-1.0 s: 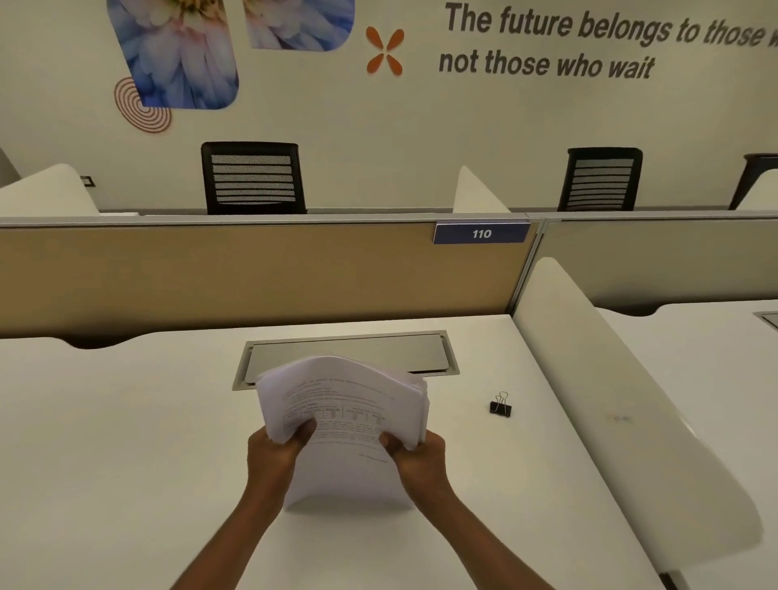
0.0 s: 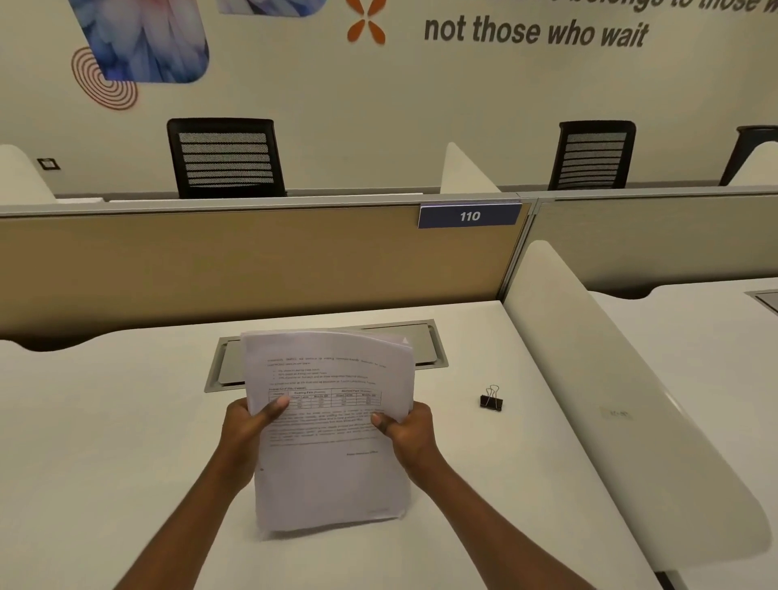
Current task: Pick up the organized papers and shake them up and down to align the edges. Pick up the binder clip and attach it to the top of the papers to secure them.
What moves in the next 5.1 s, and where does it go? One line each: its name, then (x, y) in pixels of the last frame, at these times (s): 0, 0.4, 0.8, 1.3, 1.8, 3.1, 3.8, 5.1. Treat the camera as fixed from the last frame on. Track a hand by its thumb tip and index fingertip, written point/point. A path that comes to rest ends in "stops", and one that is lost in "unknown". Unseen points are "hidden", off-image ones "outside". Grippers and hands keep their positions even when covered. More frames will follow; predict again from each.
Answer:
stack of printed white papers: (331, 432) (327, 432) (329, 430) (335, 426) (339, 421) (334, 439) (320, 468) (304, 496)
black binder clip: (491, 401) (491, 401) (491, 401) (491, 401) hidden (462, 373) (269, 403) (210, 458)
left hand: (294, 404)/(295, 389) (283, 381)/(285, 359) (293, 383)/(292, 358) (303, 379)/(294, 362) (306, 376)/(303, 360) (297, 394)/(296, 374) (286, 424)/(284, 400) (278, 457)/(275, 439)
right hand: (369, 416)/(371, 401) (366, 416)/(366, 400) (368, 418)/(368, 404) (372, 413)/(372, 397) (468, 393)/(475, 374) (474, 366)/(470, 365) (294, 409)/(279, 351) (272, 411)/(241, 412)

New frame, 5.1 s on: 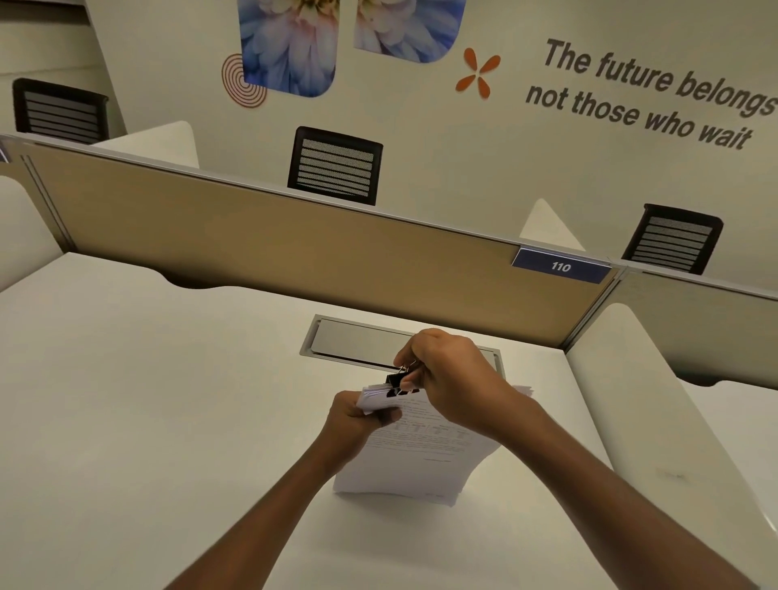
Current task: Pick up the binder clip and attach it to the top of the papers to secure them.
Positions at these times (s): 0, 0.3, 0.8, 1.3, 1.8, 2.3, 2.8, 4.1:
stack of printed white papers: (413, 445) (412, 446) (411, 445) (415, 442) (418, 432) (417, 427) (447, 426) (550, 478)
black binder clip: (399, 380) (396, 382) (399, 377) (399, 370) (396, 364) (391, 354) (431, 328) (519, 392)
left hand: (395, 411)/(401, 394) (392, 412)/(396, 391) (392, 409)/(395, 390) (392, 405)/(397, 385) (392, 398)/(396, 381) (397, 390)/(394, 372) (431, 409)/(416, 392) (503, 444)/(494, 447)
right hand: (426, 366)/(401, 361) (410, 374)/(397, 362) (401, 375)/(392, 350) (401, 395)/(400, 326) (459, 435)/(506, 389) (454, 426)/(454, 407) (486, 424)/(487, 413) (576, 464)/(584, 464)

